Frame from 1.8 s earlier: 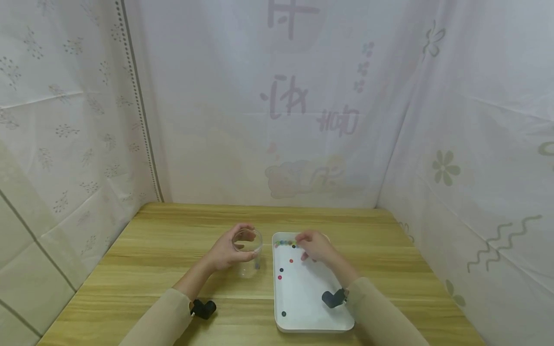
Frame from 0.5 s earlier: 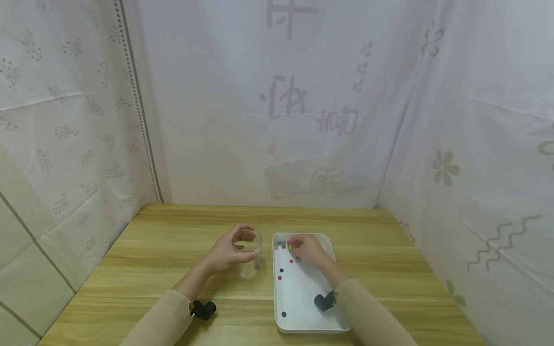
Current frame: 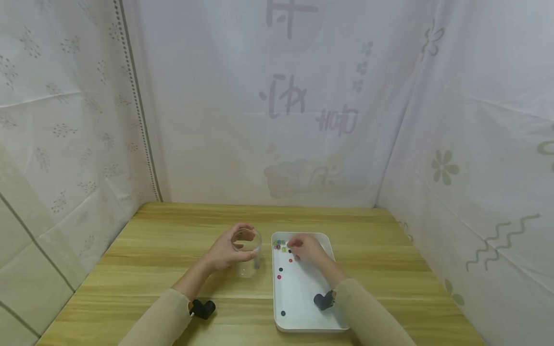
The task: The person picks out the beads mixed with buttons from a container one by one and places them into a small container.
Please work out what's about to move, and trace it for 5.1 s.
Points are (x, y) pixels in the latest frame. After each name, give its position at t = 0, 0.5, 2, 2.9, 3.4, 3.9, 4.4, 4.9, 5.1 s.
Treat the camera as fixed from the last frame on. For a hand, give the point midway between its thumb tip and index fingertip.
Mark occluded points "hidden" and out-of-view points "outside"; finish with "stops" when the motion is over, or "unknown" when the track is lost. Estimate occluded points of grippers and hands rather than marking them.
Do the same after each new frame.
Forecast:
yellow bead: (284, 249) (284, 249) (276, 252) (279, 239) (279, 232) (272, 229) (261, 229) (255, 236) (252, 238)
right hand: (300, 249) (293, 251) (286, 260) (288, 242) (286, 236) (280, 231) (270, 232) (263, 237) (261, 241)

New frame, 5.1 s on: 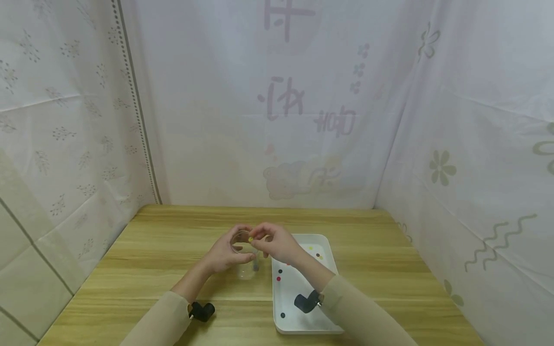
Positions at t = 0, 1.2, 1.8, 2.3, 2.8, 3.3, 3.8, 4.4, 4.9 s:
right hand: (259, 242) (265, 236) (288, 227) (295, 228) (293, 230) (288, 240) (289, 248) (286, 255) (284, 257)

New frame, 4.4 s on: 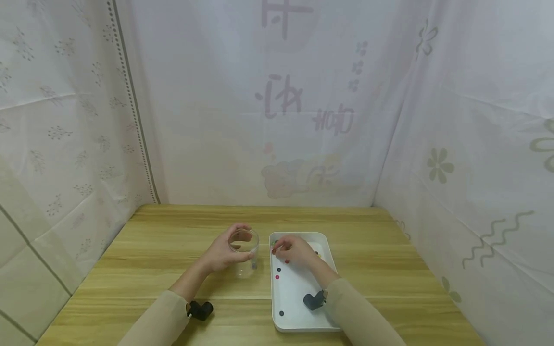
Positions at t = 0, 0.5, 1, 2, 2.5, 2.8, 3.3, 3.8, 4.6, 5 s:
orange-red bead: (274, 249) (274, 250) (275, 250) (276, 242) (277, 240) (278, 238) (275, 235) (267, 232) (255, 234) (251, 238)
right hand: (285, 254) (283, 256) (284, 255) (285, 245) (286, 241) (287, 240) (284, 238) (277, 234) (264, 238) (261, 240)

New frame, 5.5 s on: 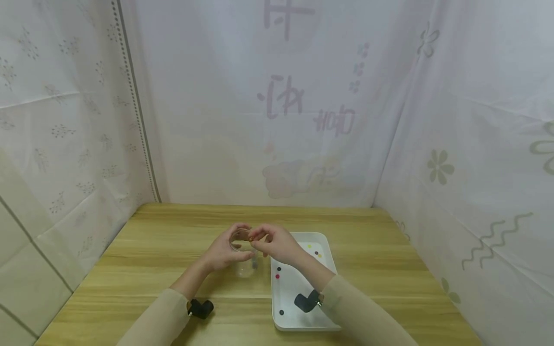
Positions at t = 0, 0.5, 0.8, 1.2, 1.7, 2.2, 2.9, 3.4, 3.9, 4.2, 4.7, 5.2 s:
right hand: (260, 243) (257, 244) (258, 243) (270, 234) (287, 233) (298, 234) (293, 237) (286, 246) (284, 248) (285, 251) stops

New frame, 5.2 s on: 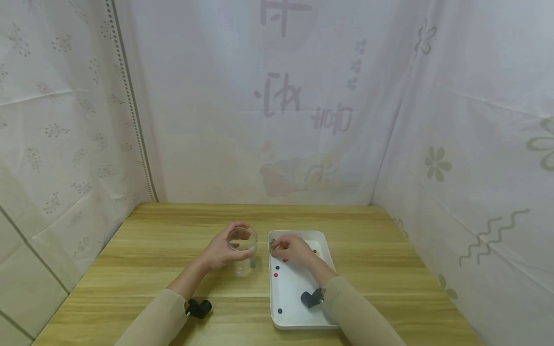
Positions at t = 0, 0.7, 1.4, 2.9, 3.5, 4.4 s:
pale green bead: (272, 248) (272, 244) (274, 237) (255, 229) (244, 238) hidden
right hand: (281, 253) (283, 247) (283, 240) (264, 232) (253, 241) (269, 229)

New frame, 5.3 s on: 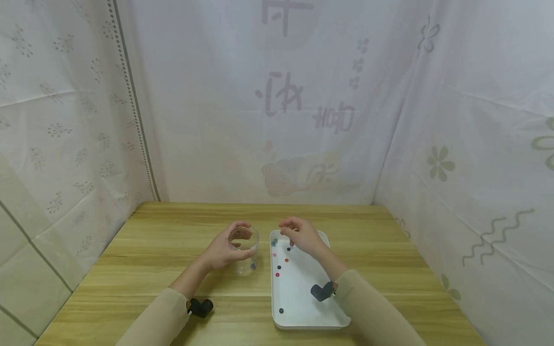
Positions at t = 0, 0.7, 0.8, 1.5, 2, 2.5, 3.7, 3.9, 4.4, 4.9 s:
blue bead: (274, 244) (274, 244) (274, 244) (274, 244) (274, 244) (274, 246) (276, 239) (277, 236) (279, 232) (281, 231)
right hand: (290, 229) (286, 233) (286, 234) (286, 244) (286, 246) (285, 249) (286, 242) (286, 238) (288, 234) (288, 233)

